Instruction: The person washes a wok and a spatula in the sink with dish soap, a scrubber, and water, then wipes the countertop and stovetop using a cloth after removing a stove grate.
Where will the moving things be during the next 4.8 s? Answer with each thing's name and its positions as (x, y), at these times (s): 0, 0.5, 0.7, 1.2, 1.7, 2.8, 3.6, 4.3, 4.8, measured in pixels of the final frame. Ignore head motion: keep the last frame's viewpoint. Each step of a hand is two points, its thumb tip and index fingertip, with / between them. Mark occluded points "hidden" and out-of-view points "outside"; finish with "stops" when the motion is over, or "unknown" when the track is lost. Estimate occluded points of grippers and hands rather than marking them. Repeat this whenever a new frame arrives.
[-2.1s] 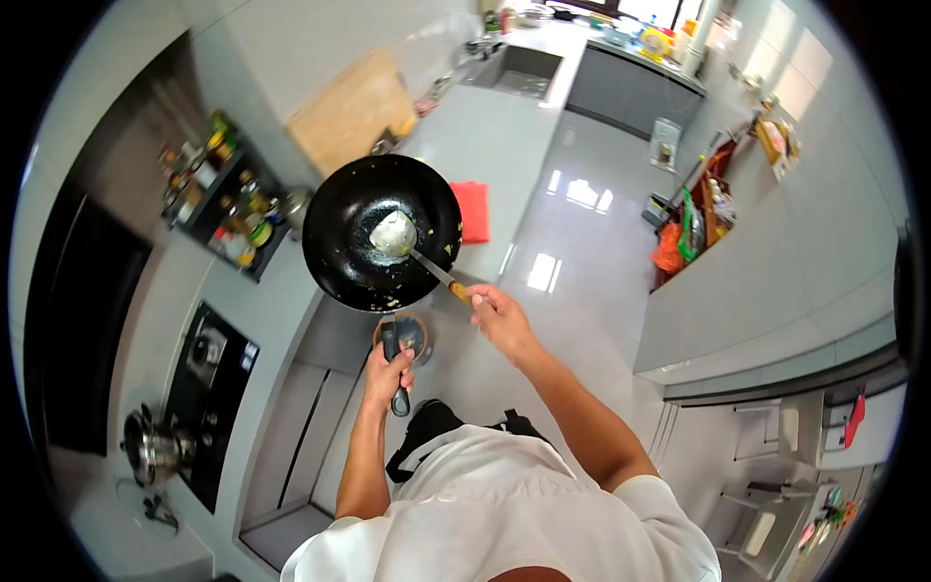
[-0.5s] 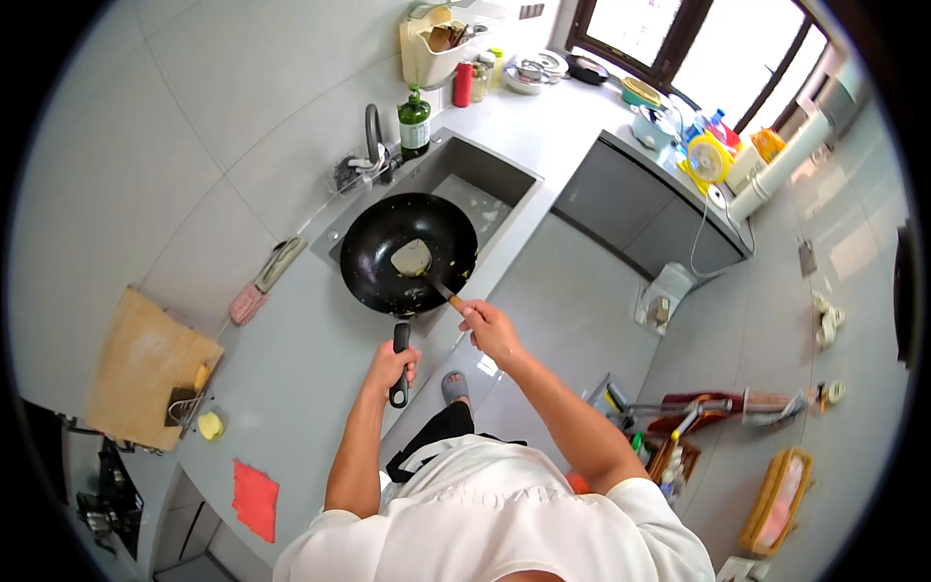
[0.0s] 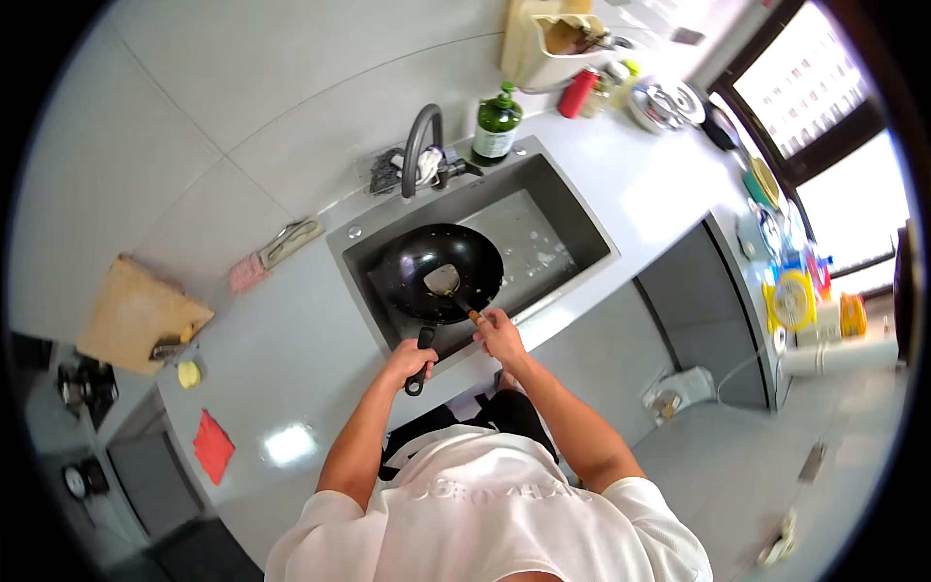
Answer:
steel wool scrubber: (386, 170) (386, 170) (386, 170) (386, 170) (389, 162) (492, 205) (508, 112) (458, 244) (467, 268)
left hand: (436, 356)/(432, 361) (440, 368)/(426, 367) (431, 373)/(417, 370) (348, 252)/(341, 245) (338, 239)/(338, 229) (481, 193)/(485, 197) (506, 118)/(504, 115) (441, 262)/(433, 259) (453, 228)/(449, 212)
right hand: (480, 319)/(483, 314) (479, 344)/(481, 325) (473, 339)/(472, 326) (365, 221)/(361, 207) (373, 185)/(372, 179) (514, 166)/(508, 157) (534, 103)/(511, 88) (468, 242)/(467, 238) (469, 189)/(467, 179)

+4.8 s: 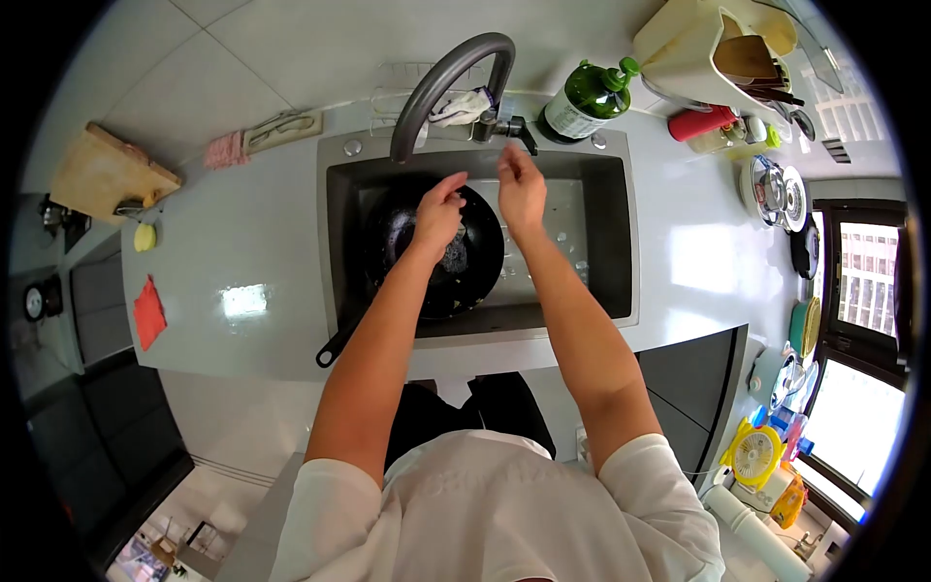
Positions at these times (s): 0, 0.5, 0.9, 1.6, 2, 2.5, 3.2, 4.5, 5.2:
metal spatula with wooden handle: (425, 258) (425, 251) (425, 244) (400, 252) (399, 255) (405, 251) (401, 249) (404, 265) (404, 253)
steel wool scrubber: (454, 256) (454, 256) (446, 245) (420, 248) (423, 228) (439, 233) (389, 253) (455, 234) (443, 235)
left hand: (459, 201)/(467, 177) (461, 196)/(469, 168) (429, 253)/(423, 243) (382, 277)/(382, 283) (384, 280)/(384, 290) (390, 278)/(391, 287) (382, 283)/(374, 282) (380, 309)/(373, 308) (380, 304)/(371, 300)
right hand: (506, 162)/(511, 146) (519, 160)/(525, 141) (464, 222)/(458, 213) (428, 236)/(425, 230) (423, 227)/(422, 226) (435, 237)/(433, 230) (389, 263)/(387, 258) (454, 225)/(462, 229) (454, 203)/(444, 215)

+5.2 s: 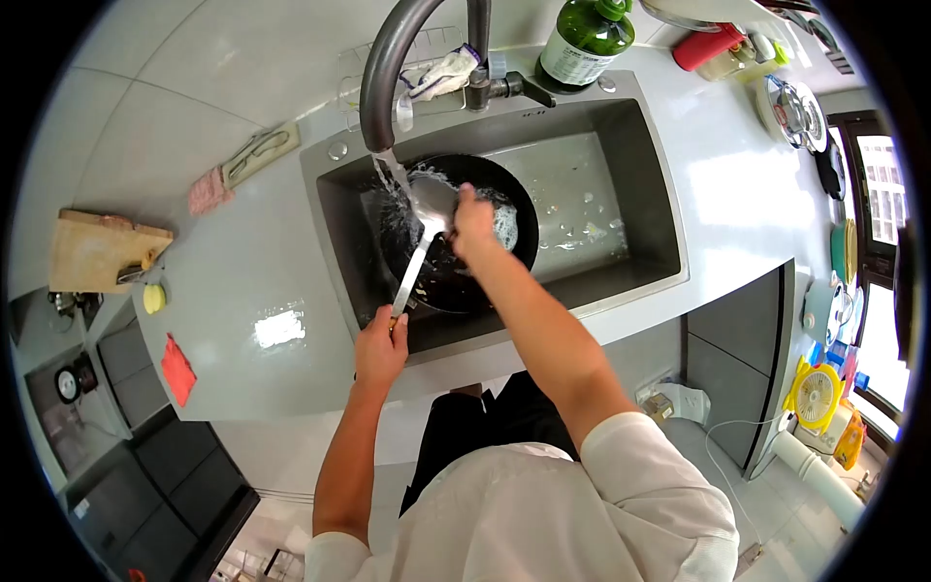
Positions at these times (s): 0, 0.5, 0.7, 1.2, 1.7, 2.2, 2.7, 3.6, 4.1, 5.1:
black wok: (458, 234) (458, 234) (458, 234) (458, 235) (496, 215) (498, 214) (501, 213) (500, 213) (510, 213) (498, 209)
metal spatula with wooden handle: (417, 256) (514, 230) (555, 225) (561, 183) stops
steel wool scrubber: (460, 223) (524, 219) (566, 207) (491, 220) (445, 228) (449, 253) (455, 256) (479, 155) (470, 258) (549, 255)
left hand: (405, 316)/(395, 313) (509, 280)/(495, 272) (540, 266)/(529, 251) (418, 299)/(398, 287) (445, 283)/(428, 281) (446, 283)/(431, 280) (446, 282)/(434, 276) stops
right hand: (463, 185)/(456, 201) (507, 213)/(516, 206) (554, 200)/(562, 196) (479, 225)/(481, 198) (447, 231)/(436, 216) (456, 256)/(442, 254) (464, 256)/(449, 253) (463, 164)/(471, 153) (465, 260)/(473, 250) (543, 276)/(534, 268)

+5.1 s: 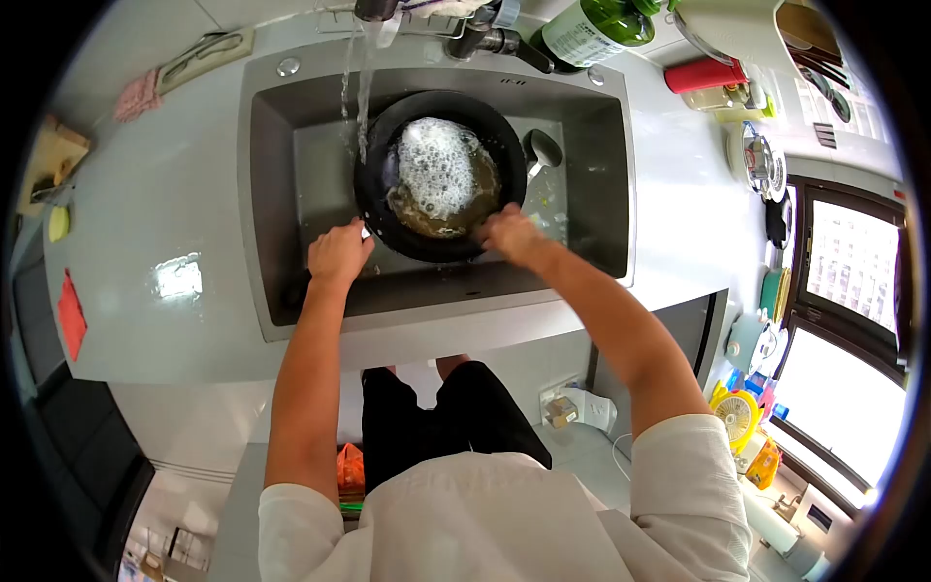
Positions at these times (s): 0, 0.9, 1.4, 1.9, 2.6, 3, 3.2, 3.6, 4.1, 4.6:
steel wool scrubber: (490, 233) (496, 143) (494, 139) (451, 148) (427, 176) (430, 175) (438, 203) (454, 199) (484, 168) (477, 153)
right hand: (480, 254)/(470, 245) (488, 163)/(492, 153) (489, 156)/(492, 152) (457, 159)/(448, 147) (435, 187)/(425, 178) (437, 185)/(425, 175) (440, 213)/(431, 201) (454, 209)/(447, 198) (487, 171)/(484, 161) (475, 164)/(470, 158)

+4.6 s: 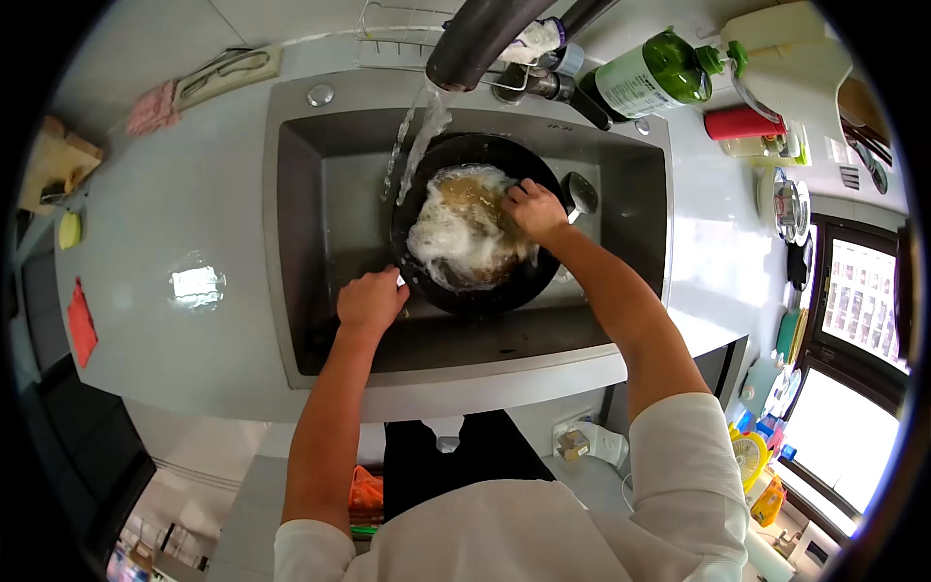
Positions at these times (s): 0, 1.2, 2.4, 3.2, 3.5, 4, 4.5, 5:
steel wool scrubber: (516, 199) (518, 262) (490, 184) (451, 230) (489, 247) (488, 263) (434, 263) (544, 185)
right hand: (513, 211)/(508, 204) (517, 274)/(511, 265) (487, 192)/(482, 174) (451, 241)/(445, 231) (490, 257)/(483, 248) (483, 276)/(478, 261) (439, 264)/(431, 247) (543, 188)/(549, 170)

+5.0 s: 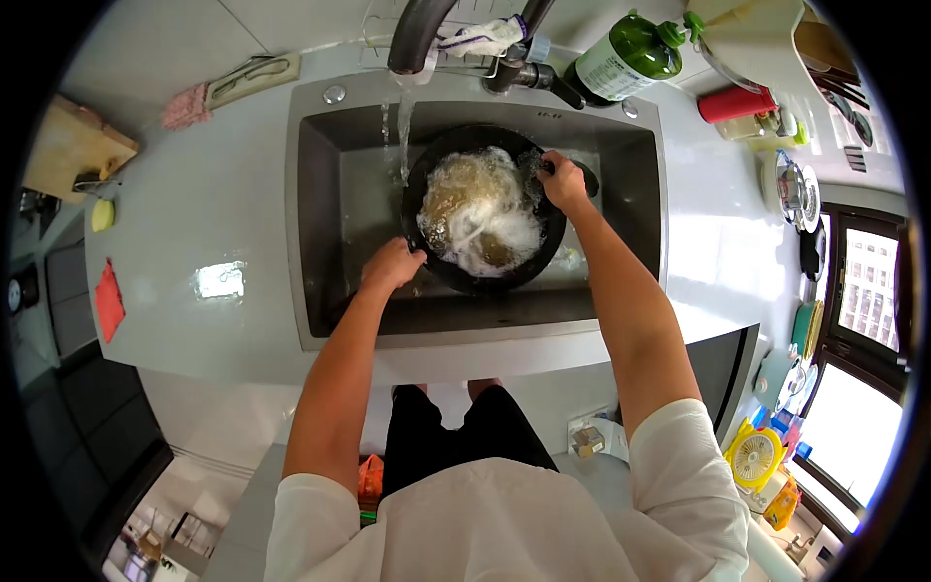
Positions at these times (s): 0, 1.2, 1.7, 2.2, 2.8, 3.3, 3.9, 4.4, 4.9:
steel wool scrubber: (540, 169) (539, 173) (438, 205) (443, 150) (423, 170) (422, 205) (490, 147) (544, 214) (529, 242)
left hand: (422, 255)/(408, 256) (406, 246)/(394, 253) (410, 242)/(394, 245) (411, 247)/(391, 229) stops
right hand: (538, 171)/(544, 155) (538, 174)/(543, 157) (441, 216)/(428, 202) (440, 162)/(439, 147) (427, 177)/(414, 168) (426, 217)/(415, 206) (497, 168)/(488, 162) (539, 229)/(540, 221) (528, 254)/(523, 242)

